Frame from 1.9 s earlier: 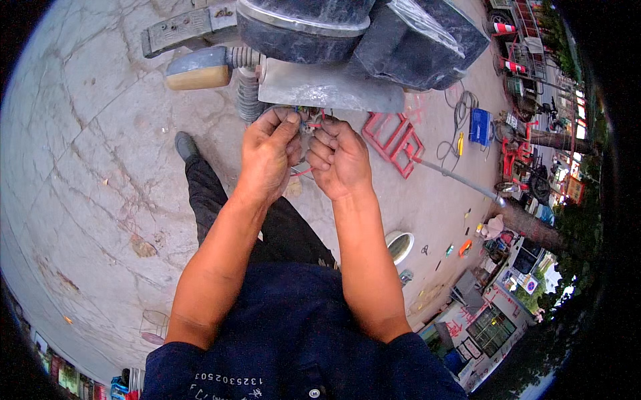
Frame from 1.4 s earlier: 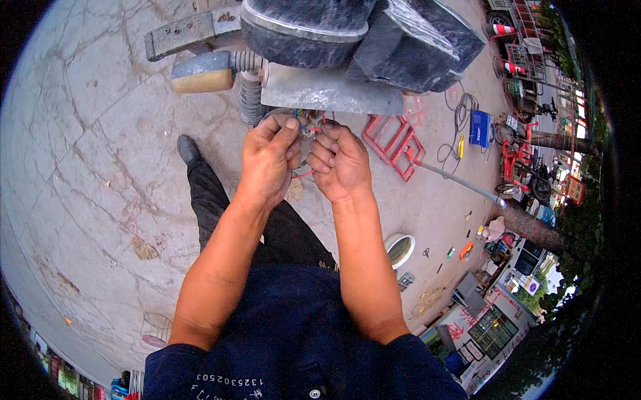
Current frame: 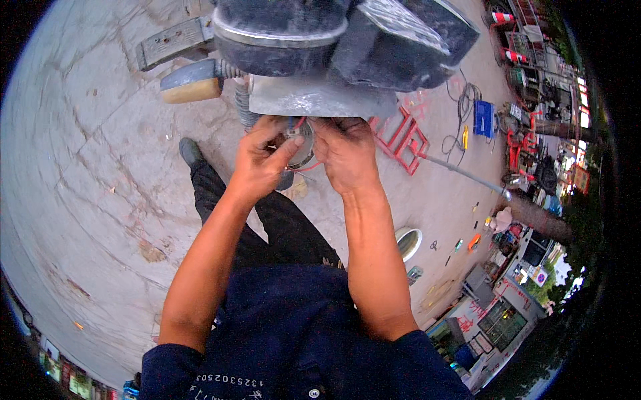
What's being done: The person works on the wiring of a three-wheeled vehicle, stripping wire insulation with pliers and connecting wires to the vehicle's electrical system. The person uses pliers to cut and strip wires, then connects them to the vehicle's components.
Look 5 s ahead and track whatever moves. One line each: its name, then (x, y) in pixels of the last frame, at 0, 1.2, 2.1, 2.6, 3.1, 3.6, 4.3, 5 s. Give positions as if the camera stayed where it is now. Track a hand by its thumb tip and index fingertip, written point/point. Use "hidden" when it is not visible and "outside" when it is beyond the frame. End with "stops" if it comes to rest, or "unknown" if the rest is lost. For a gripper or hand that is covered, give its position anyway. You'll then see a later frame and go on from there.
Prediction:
thin red wire: (303, 168) (274, 155) (278, 148) (280, 149) (276, 153) (280, 156) (287, 162) (280, 158)
left hand: (300, 136)/(297, 126) (262, 123)/(274, 134) (284, 109)/(284, 107) (282, 124)/(282, 118) (280, 137)/(282, 122) (276, 134)/(276, 125) (289, 126)/(289, 110) (282, 112)/(278, 102)
right hand: (316, 114)/(313, 117) (302, 123)/(298, 121) (296, 116)/(287, 121) (306, 125)/(297, 124) (295, 125)/(288, 117) (293, 113)/(292, 106) (297, 118)/(295, 111) (296, 115)/(297, 123)

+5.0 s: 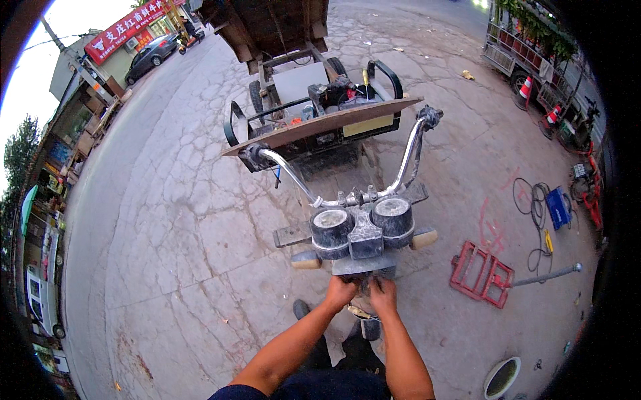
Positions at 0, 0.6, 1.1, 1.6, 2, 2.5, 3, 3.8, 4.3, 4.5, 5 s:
thin red wire: (361, 305) (367, 317) (357, 309) (354, 300) (355, 301) (354, 301) (351, 304) (357, 338) (314, 331) (307, 341) outside
left hand: (361, 277)/(360, 272) (365, 271)/(363, 270) (356, 272)/(355, 270) (356, 282)/(360, 278) (353, 284)/(361, 278) (354, 282)/(361, 276) (348, 277)/(350, 276) (357, 315)/(361, 304) (330, 302)/(340, 314) (334, 298)/(343, 308) outside
right hand: (370, 278)/(372, 284) (384, 297)/(384, 306) (383, 305)/(384, 313) (376, 304)/(372, 302) (372, 301)/(367, 300) (371, 304)/(366, 303) (380, 320)/(381, 317) (373, 333)/(374, 335) (327, 338)/(324, 336) (317, 346)/(314, 344) outside

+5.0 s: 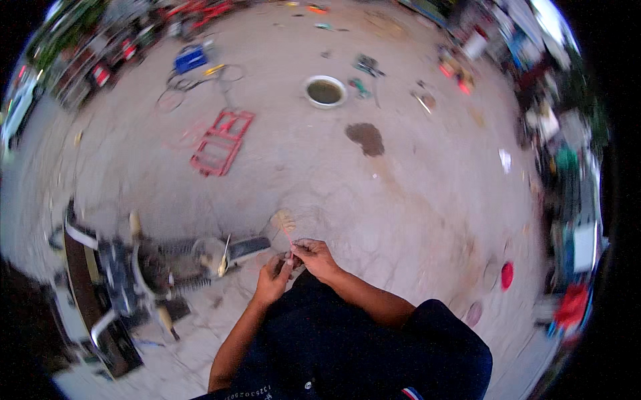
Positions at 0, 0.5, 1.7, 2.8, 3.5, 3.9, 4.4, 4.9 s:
large black scissors: (327, 54) (327, 54) (327, 54) (327, 54) (333, 60) (317, 54) (305, 47) (284, 98)
thin red wire: (291, 247) (379, 201) hidden hidden hidden (390, 106) (370, 119) (346, 138)
left hand: (291, 261)/(293, 260) (374, 198)/(371, 204) (293, 146)/(294, 150) (348, 93)/(355, 95) (394, 60)/(398, 64) (406, 95)/(410, 100) (372, 117)/(367, 131) (345, 131)/(341, 143)
right hand: (293, 247)/(290, 252) (390, 203)/(383, 206) (400, 123)/(402, 124) (337, 60)/(341, 61) (335, 66)/(336, 69) (324, 59)/(322, 60) (313, 49)/(312, 47) (296, 102)/(293, 103)

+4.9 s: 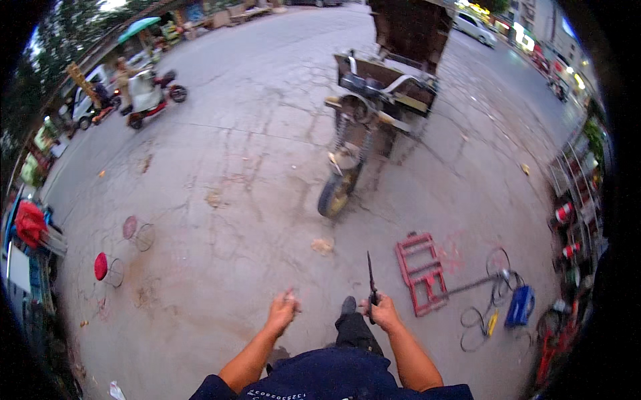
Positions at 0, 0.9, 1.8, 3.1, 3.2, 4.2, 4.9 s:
large black scissors: (373, 289) (294, 149) (329, 128) (347, 120) (347, 120) (338, 126) (336, 120)
thin red wire: (290, 294) (271, 175) (302, 121) (334, 119) stops
left hand: (294, 297)/(292, 289) (256, 178)/(260, 178) (298, 112)/(287, 115) (345, 119)/(347, 119) (344, 119)/(346, 119) (342, 111)/(342, 113) (342, 112)/(340, 111)
right hand: (363, 302)/(365, 302) (281, 163)/(285, 165) (321, 128)/(320, 132) (337, 122)/(341, 125) (335, 123)/(339, 126) (326, 133)/(326, 141) (320, 127)/(320, 139)

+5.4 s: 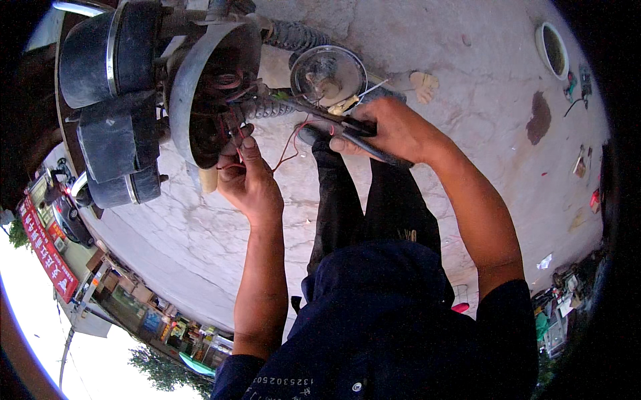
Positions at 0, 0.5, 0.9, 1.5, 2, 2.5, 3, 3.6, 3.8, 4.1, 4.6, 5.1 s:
large black scissors: (339, 122) (332, 113) (337, 125) (327, 144) (321, 136) (321, 136) (323, 137) (326, 138) (324, 139) (326, 144) (324, 143) (320, 129)
thin red wire: (286, 150) (284, 154) (288, 157) (276, 161) (257, 158) (258, 154) (258, 152) (256, 151) (273, 151) (274, 149) (273, 149) (275, 141)
left hand: (247, 141)/(245, 135) (247, 145)/(246, 138) (251, 147)/(249, 139) (252, 144)/(250, 144) (258, 136)/(260, 135) (263, 136)/(264, 137) (262, 136)/(263, 139) (259, 135)/(261, 140) (257, 135)/(261, 137) (256, 134)/(259, 134) stops
right hand: (338, 149)/(354, 137) (334, 135)/(348, 128) (344, 153)/(367, 148) (336, 180)/(362, 149) (334, 168)/(362, 130) (336, 161)/(356, 126) (346, 156)/(354, 127) (346, 162)/(354, 133) (346, 162)/(357, 139) (339, 170)/(356, 152) (333, 173)/(359, 166) (340, 151)/(350, 121)

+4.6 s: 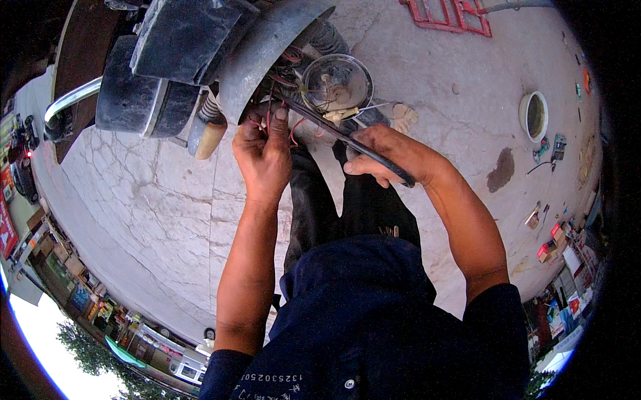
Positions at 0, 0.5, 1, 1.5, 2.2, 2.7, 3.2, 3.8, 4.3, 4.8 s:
large black scissors: (344, 139) (336, 127) (331, 120) (336, 131) (341, 132) (331, 117) (338, 129) (338, 128) (331, 118) (338, 130)
thin red wire: (293, 131) (297, 125) (296, 124) (298, 122) (299, 122) (300, 124) (299, 120) stops
right hand: (348, 169)/(368, 168) (351, 152)/(365, 128) (345, 141)/(355, 113) (343, 149)/(352, 131) (346, 152)/(353, 133) (346, 139)/(353, 109) (337, 153)/(340, 135) (341, 155)/(339, 136) (348, 136)/(356, 111) (337, 153)/(342, 141)

